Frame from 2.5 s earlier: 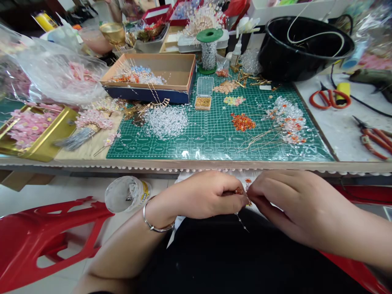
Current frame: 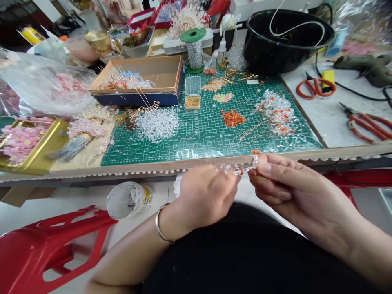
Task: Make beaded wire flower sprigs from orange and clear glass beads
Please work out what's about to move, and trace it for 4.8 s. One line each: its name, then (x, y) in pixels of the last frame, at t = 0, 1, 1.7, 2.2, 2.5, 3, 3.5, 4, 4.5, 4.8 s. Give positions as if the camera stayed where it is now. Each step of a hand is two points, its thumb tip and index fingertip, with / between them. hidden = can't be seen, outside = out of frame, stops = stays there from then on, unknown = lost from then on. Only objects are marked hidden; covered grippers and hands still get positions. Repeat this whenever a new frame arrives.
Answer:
orange and clear beaded wire sprig: (246, 165) (242, 165) (246, 170) (247, 171) (244, 172) (247, 164) (238, 191) (238, 207) (239, 196) (236, 196)
left hand: (235, 178)/(236, 176) (239, 184)/(240, 182) (239, 190)/(251, 186) (233, 194)/(249, 187) (246, 205)/(253, 192) (231, 187)/(238, 171) (239, 180)/(219, 157) (230, 182)/(217, 177) (210, 184)/(214, 179) (227, 206)/(224, 187)
right hand: (253, 164)/(262, 177) (246, 163)/(253, 177) (248, 174)/(253, 186) (249, 173)/(259, 192) (249, 171)/(257, 190) (253, 161)/(268, 182) (246, 186)/(260, 207) (245, 199)/(260, 216) (246, 186)/(253, 201) (241, 186)/(252, 204)

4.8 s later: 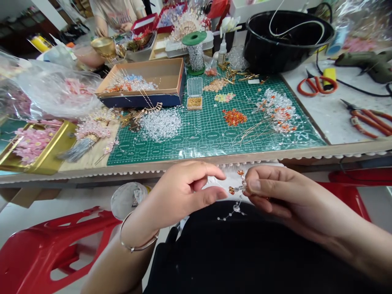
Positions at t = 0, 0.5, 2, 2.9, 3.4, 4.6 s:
orange and clear beaded wire sprig: (239, 189) (231, 212) (236, 180) (233, 185) (232, 185) (227, 197)
left hand: (230, 199)/(226, 181) (234, 176)/(235, 180) unknown
right hand: (244, 179)/(255, 197) (232, 202)/(246, 218) (233, 176)/(246, 191) (238, 185)/(243, 198) (233, 181)/(246, 199) (226, 193)/(236, 208)

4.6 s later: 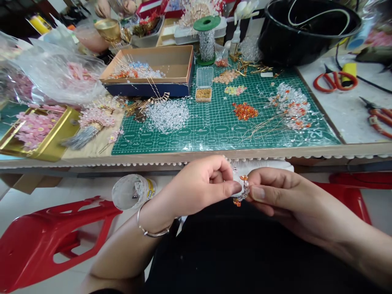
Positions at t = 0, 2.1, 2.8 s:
orange and clear beaded wire sprig: (243, 190) (244, 180) (231, 162)
left hand: (246, 189)/(231, 187) (245, 178)/(238, 179) (227, 165)/(226, 170)

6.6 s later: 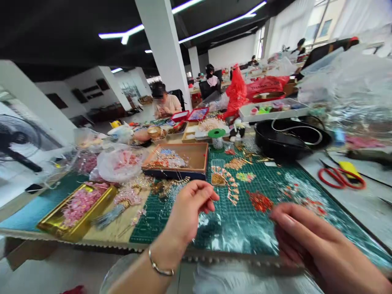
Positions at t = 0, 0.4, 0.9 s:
gold fan-shaped hairpin: (227, 182) outside (255, 280)
left hand: (210, 186)/(211, 190) outside outside
right hand: (283, 224)/(274, 234) outside outside

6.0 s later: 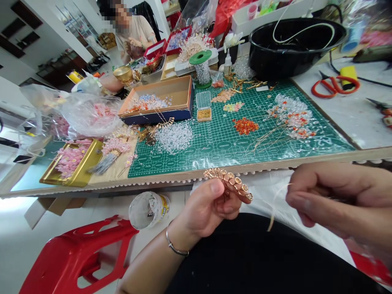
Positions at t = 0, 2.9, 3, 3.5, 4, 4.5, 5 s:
orange and clear beaded wire sprig: (281, 196) (266, 193) (273, 197) (282, 243) (283, 227) (281, 229) (277, 224)
gold fan-shaped hairpin: (230, 181) (216, 196) (221, 200) (238, 234) (237, 213) (235, 212) (241, 207)
left hand: (226, 184)/(247, 202) (238, 195)/(239, 202) (246, 204)/(244, 212) (248, 227)/(253, 237) (256, 226)/(258, 211) (251, 201)/(248, 203) (250, 201)/(254, 209)
right hand: (276, 193)/(293, 216) (241, 196)/(234, 193) (245, 199)/(241, 202) (256, 222)/(258, 234) (254, 207)/(260, 216) (251, 206)/(264, 218) (249, 193)/(257, 203)

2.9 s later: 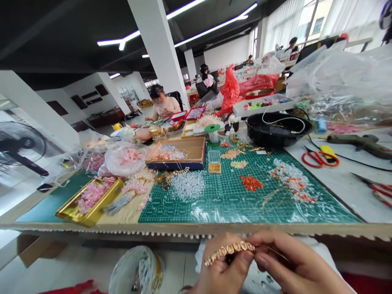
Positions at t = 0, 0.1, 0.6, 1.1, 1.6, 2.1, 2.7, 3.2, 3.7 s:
orange and clear beaded wire sprig: (273, 251) (279, 256) outside outside outside (292, 293) (295, 293) outside outside
gold fan-shaped hairpin: (229, 250) (234, 255) outside (252, 278) (249, 276) (254, 268) (250, 284) (264, 261) (277, 258)
left hand: (249, 249)/(251, 262) (256, 260)/(257, 273) (263, 292)/outside outside/(273, 278) (262, 260)/(259, 262) (261, 260)/(265, 270) (257, 252)/(259, 264) (248, 264)/(250, 272) (276, 264)/(279, 266)
right hand: (252, 251)/(245, 248) (255, 255)/(252, 259) (270, 288)/outside (267, 270)/(276, 287) (265, 270)/(281, 291) (260, 252)/(270, 267) (264, 264)/(276, 279) (278, 266)/(288, 277) (279, 267)/(296, 280)

